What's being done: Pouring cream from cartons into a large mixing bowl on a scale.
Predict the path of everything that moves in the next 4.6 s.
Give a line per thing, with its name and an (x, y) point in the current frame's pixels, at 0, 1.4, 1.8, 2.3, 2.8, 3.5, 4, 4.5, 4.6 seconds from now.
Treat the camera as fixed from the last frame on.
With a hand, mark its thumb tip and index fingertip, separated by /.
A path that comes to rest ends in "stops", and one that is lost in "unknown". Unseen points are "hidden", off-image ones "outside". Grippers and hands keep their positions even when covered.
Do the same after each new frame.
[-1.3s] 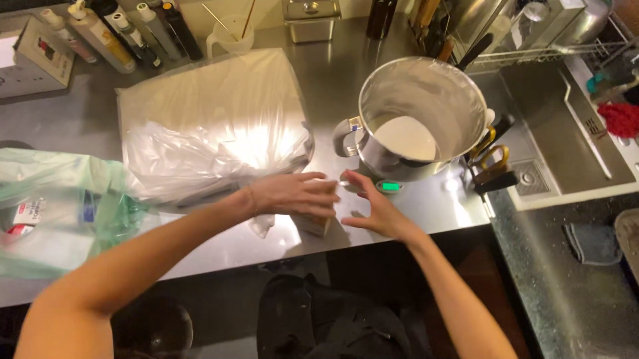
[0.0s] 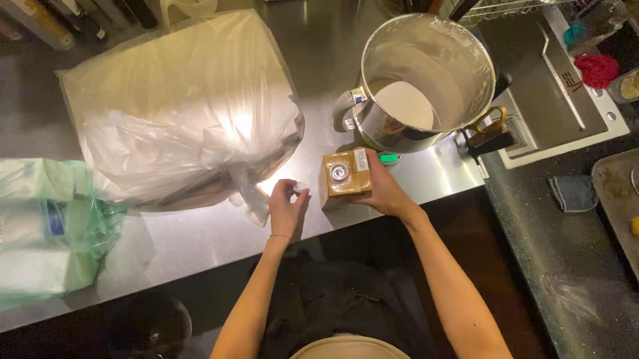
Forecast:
gold cream carton: (345, 177) (343, 177) (343, 177) (341, 176) (340, 174) (338, 172) (338, 174) (335, 170) (332, 174)
small white pull-tab seal: (339, 173) (338, 177) (340, 178) (336, 176) (337, 168) (333, 165) (332, 163) (294, 155) (304, 154)
left hand: (306, 190)/(294, 182) (344, 193)/(325, 189) (347, 191)/(332, 190) (347, 187)/(330, 192) (330, 174)/(326, 168) (331, 170)/(327, 171) (327, 167)/(324, 168) (294, 162)/(288, 160) (297, 160)/(297, 154)
right hand: (341, 202)/(352, 152) (348, 204)/(347, 156) (350, 203)/(347, 155) (348, 202)/(349, 152) (348, 196)/(352, 146) (340, 191)/(358, 143) (328, 184)/(366, 151) (326, 191)/(383, 148) (342, 195)/(400, 159)

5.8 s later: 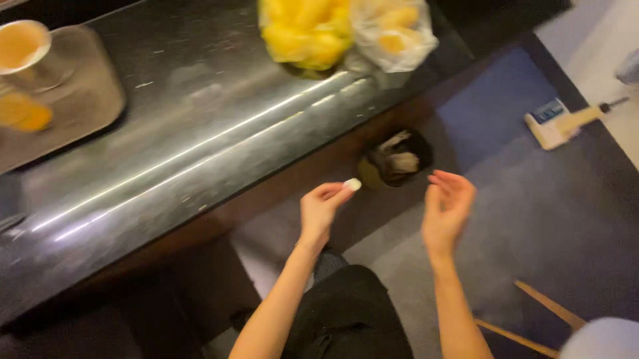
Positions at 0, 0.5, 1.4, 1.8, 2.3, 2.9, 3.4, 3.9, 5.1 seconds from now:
left hand: (347, 192)/(344, 186) (338, 150)/(335, 148) outside outside outside outside outside outside outside
right hand: (432, 188)/(445, 177) (494, 152)/(497, 147) outside outside outside outside outside outside outside

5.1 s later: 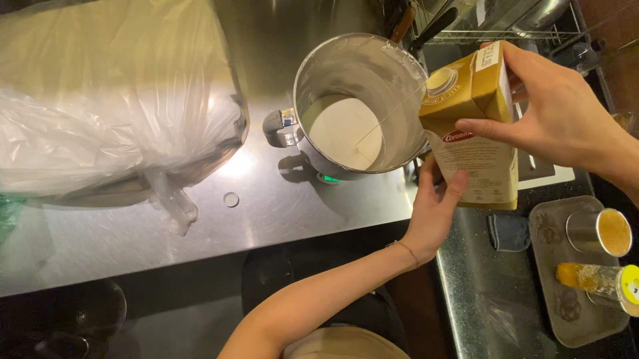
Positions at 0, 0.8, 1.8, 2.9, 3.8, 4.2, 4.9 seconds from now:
gold cream carton: (473, 135) (493, 164) (491, 161) (473, 126) (481, 146) (486, 159) (494, 160)
left hand: (462, 174)/(447, 146) (478, 182)/(482, 168) (475, 177)/(480, 167) (462, 161)/(456, 137) (470, 175)/(465, 154) (471, 182)/(474, 169) (480, 187)/(481, 169)
right hand: (461, 132)/(481, 65) (440, 148)/(467, 101) (440, 144)/(470, 100) (465, 124)/(486, 51) (453, 139)/(480, 80) (444, 148)/(470, 97) (452, 148)/(478, 99)

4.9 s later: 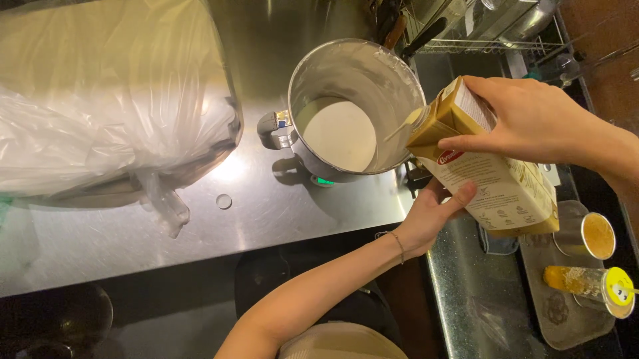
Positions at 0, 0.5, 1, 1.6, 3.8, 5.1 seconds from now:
gold cream carton: (482, 162) (480, 164) (479, 167) (469, 141) hidden (270, 211)
white screw cap: (224, 201) (224, 201) (224, 201) (224, 201) (222, 186) (248, 212)
left hand: (469, 188)/(470, 171) (467, 187)/(471, 175) (465, 186)/(469, 178) (460, 174)/(455, 156) (229, 191)/(222, 179) (264, 212)/(252, 194)
right hand: (442, 149)/(466, 102) (434, 153)/(453, 103) (430, 153)/(449, 104) (453, 138)/(470, 79) unknown

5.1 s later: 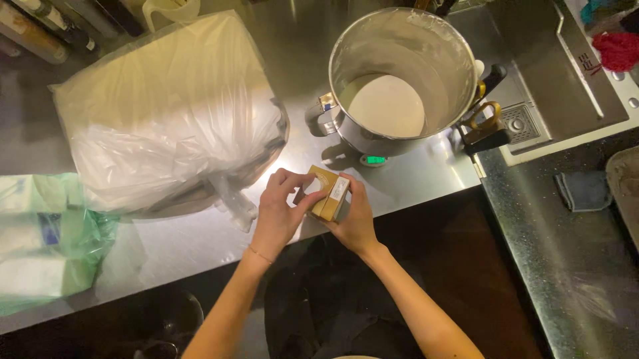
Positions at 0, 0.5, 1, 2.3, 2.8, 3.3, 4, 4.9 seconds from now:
gold cream carton: (327, 194) (333, 198) (333, 199) outside outside outside (370, 272) (349, 217)
white screw cap: (313, 185) (332, 196) (327, 201) outside outside outside (380, 283) (357, 222)
steel fridge door: hidden hidden hidden (308, 224) (409, 260) (458, 290) (458, 290) (456, 252)
left hand: (322, 193)/(310, 179) (327, 203)/(330, 182) (328, 201)/(327, 184) (278, 259)/(279, 257) outside outside (358, 260)/(370, 265) (353, 212)/(357, 216)
right hand: (315, 215)/(345, 176) (319, 220)/(353, 175) (320, 218)/(355, 177) outside outside outside (370, 295)/(385, 277) (454, 296)/(491, 297)

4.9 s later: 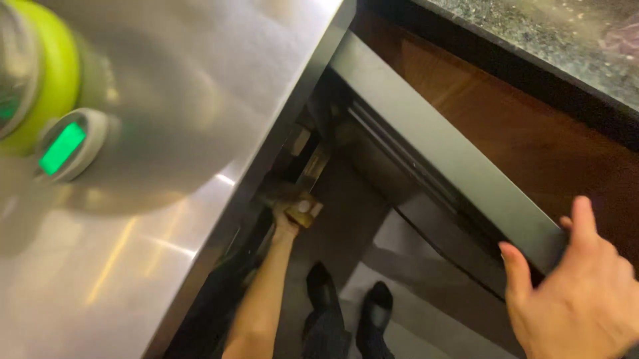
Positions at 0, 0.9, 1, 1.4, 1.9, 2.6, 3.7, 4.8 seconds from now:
steel fridge door: (444, 170) (418, 197) (392, 209) (277, 299) hidden hidden hidden hidden
left hand: (294, 194)/(306, 192) (285, 248)/(278, 237) (282, 308)/(264, 285) unknown
right hand: (502, 245)/(583, 206) (444, 296)/(530, 265) (404, 315)/(471, 286) (279, 356)/(315, 308) outside outside unknown

